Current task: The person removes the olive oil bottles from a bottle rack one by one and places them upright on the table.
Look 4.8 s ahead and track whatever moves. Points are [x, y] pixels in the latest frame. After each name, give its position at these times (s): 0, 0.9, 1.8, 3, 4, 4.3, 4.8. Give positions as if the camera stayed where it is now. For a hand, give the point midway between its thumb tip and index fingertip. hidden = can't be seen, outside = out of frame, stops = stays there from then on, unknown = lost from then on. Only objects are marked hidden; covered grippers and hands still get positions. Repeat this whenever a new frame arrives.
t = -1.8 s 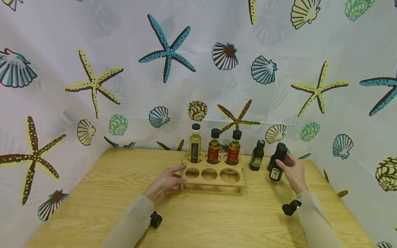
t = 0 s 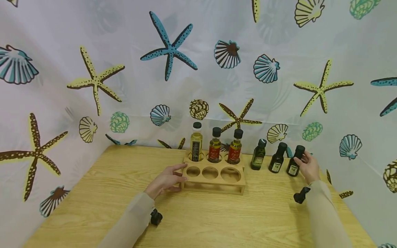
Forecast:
right hand: [280, 150] [282, 150] [283, 151] [263, 155] [237, 154] [233, 153] [228, 148]

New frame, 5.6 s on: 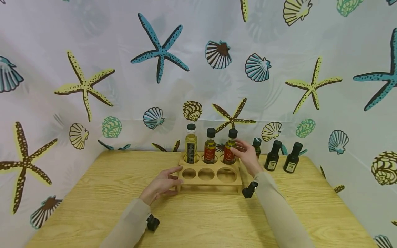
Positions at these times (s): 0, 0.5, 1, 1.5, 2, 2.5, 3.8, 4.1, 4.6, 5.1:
olive oil bottle with red label: [230, 149] [230, 149] [231, 149] [232, 146] [235, 143] [239, 140] [253, 148] [254, 150] [257, 154] [258, 159]
right hand: [219, 141] [217, 142] [218, 141] [219, 138] [222, 134] [225, 132] [238, 138] [240, 140] [242, 145] [243, 149]

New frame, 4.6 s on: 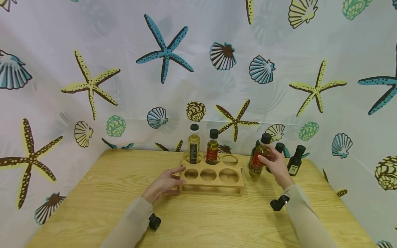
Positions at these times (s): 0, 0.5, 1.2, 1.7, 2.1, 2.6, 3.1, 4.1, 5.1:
olive oil bottle with red label: [259, 156] [260, 161] [263, 163] stops
right hand: [245, 146] [246, 150] [247, 153] [249, 154] [249, 154] [250, 154] [253, 153] [239, 157] [221, 155]

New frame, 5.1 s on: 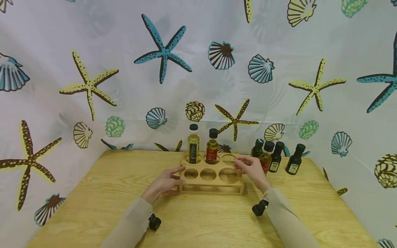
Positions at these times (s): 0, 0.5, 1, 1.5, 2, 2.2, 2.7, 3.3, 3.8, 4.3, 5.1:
olive oil bottle with red label: [212, 149] [212, 149] [212, 149] [212, 149] [212, 149] [212, 149] [212, 148] [213, 146] [214, 144] [219, 142] [227, 148]
right hand: [221, 156] [215, 155] [209, 153] [205, 148] [204, 142] [202, 141] [199, 141] [201, 138] [204, 136] [209, 133] [214, 138]

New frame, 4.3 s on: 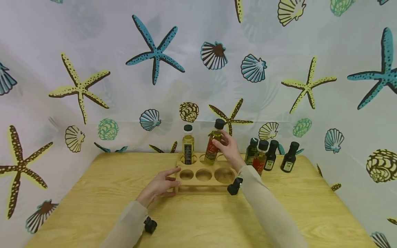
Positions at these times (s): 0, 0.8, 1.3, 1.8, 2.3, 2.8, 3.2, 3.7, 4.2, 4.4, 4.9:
olive oil bottle with red label: [214, 142] [222, 148] [229, 151] [239, 154] [248, 155] [257, 157] [267, 157] [274, 156] [279, 159] stops
right hand: [204, 133] [209, 138] [216, 142] [226, 142] [233, 144] [241, 145] [250, 146] [257, 145] [262, 148] stops

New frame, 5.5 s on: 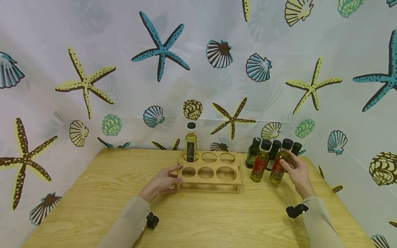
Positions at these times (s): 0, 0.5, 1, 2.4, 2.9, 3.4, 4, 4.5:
right hand: [263, 151] [263, 153] [263, 153] [269, 153] [260, 155] [247, 155] [231, 158] [218, 156]

